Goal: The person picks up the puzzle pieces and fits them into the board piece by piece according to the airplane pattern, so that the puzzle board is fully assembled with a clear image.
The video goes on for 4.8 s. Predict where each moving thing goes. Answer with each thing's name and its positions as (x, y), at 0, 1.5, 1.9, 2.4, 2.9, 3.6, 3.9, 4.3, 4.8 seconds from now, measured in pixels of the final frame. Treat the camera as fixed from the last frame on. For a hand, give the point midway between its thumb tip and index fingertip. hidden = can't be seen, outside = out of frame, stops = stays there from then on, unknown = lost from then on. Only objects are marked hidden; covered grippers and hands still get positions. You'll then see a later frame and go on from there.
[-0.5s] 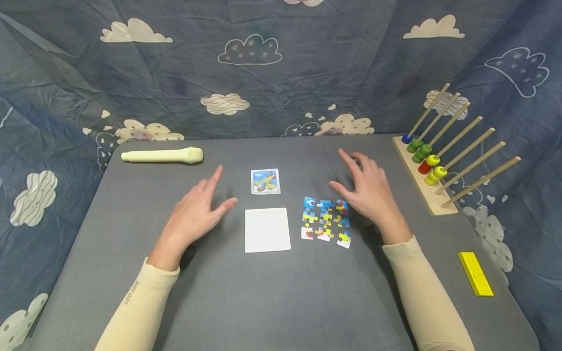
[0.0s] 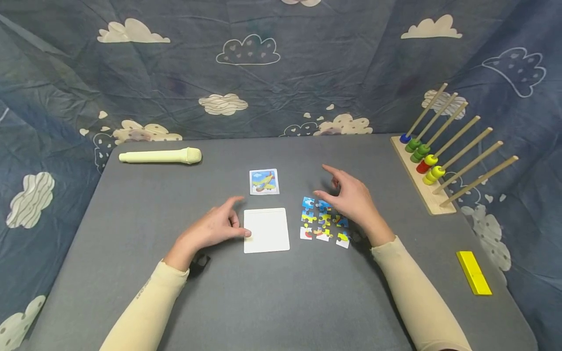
blue corner puzzle piece with white cloud: (308, 203) (309, 203) (309, 203) (305, 200) (271, 209) (256, 219) stops
left hand: (257, 216) (257, 228) stops
right hand: (326, 180) (320, 203) (320, 203) (317, 201) (284, 208) (268, 218) (267, 217) (266, 218) (309, 194)

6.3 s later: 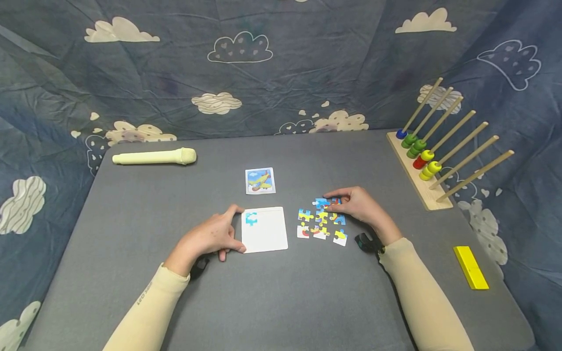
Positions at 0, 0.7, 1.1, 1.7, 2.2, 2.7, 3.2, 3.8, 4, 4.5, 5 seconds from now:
blue sky edge puzzle piece: (321, 203) (322, 202) (310, 198) (264, 211) (264, 216) stops
right hand: (333, 203) (333, 203) (322, 199) (276, 212) (275, 216) (273, 216) (272, 216) (274, 215) (274, 214) (329, 190) (347, 199)

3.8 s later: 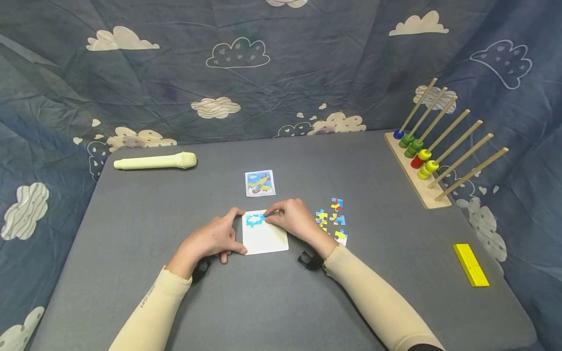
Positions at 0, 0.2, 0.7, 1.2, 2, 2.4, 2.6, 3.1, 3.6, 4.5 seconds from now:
blue corner puzzle piece with red and yellow airplane tail: (337, 204) (337, 204) (337, 204) (337, 204) (337, 204) (337, 204) (337, 204) (336, 205) (337, 204) (318, 199)
right hand: (274, 216) (274, 216) (328, 191) (346, 200) (346, 203) (347, 203) (348, 204) (347, 203) (347, 204) (328, 200)

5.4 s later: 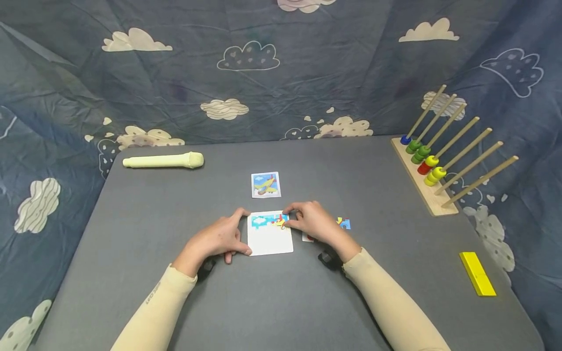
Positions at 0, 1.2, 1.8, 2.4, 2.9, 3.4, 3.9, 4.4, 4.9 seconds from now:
right hand: (291, 219) (287, 221) (289, 213) (318, 213) (319, 216) stops

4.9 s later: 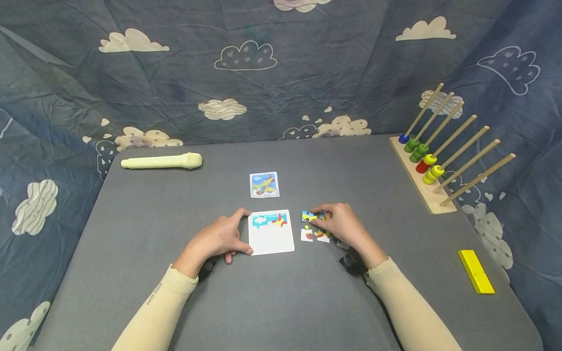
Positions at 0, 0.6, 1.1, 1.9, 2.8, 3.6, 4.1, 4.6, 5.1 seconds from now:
blue and yellow edge puzzle piece with airplane nose: (308, 216) (263, 228) (261, 230) stops
right hand: (318, 217) (273, 227) (270, 230) (268, 231) (278, 215) (333, 210) (335, 217) stops

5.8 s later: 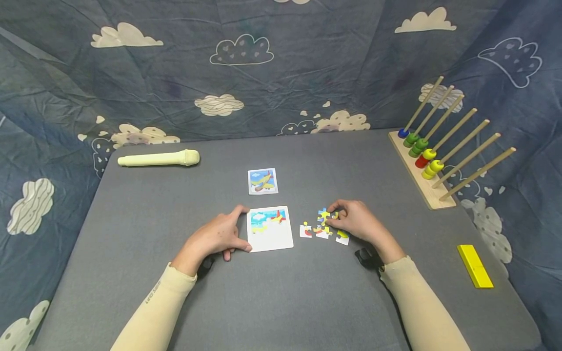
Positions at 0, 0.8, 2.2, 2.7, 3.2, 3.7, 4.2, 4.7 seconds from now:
yellow and blue puzzle piece with airplane body: (323, 215) (293, 216) (271, 226) stops
right hand: (335, 217) (305, 218) (277, 227) (278, 228) (278, 229) (277, 228) (310, 204) (348, 207)

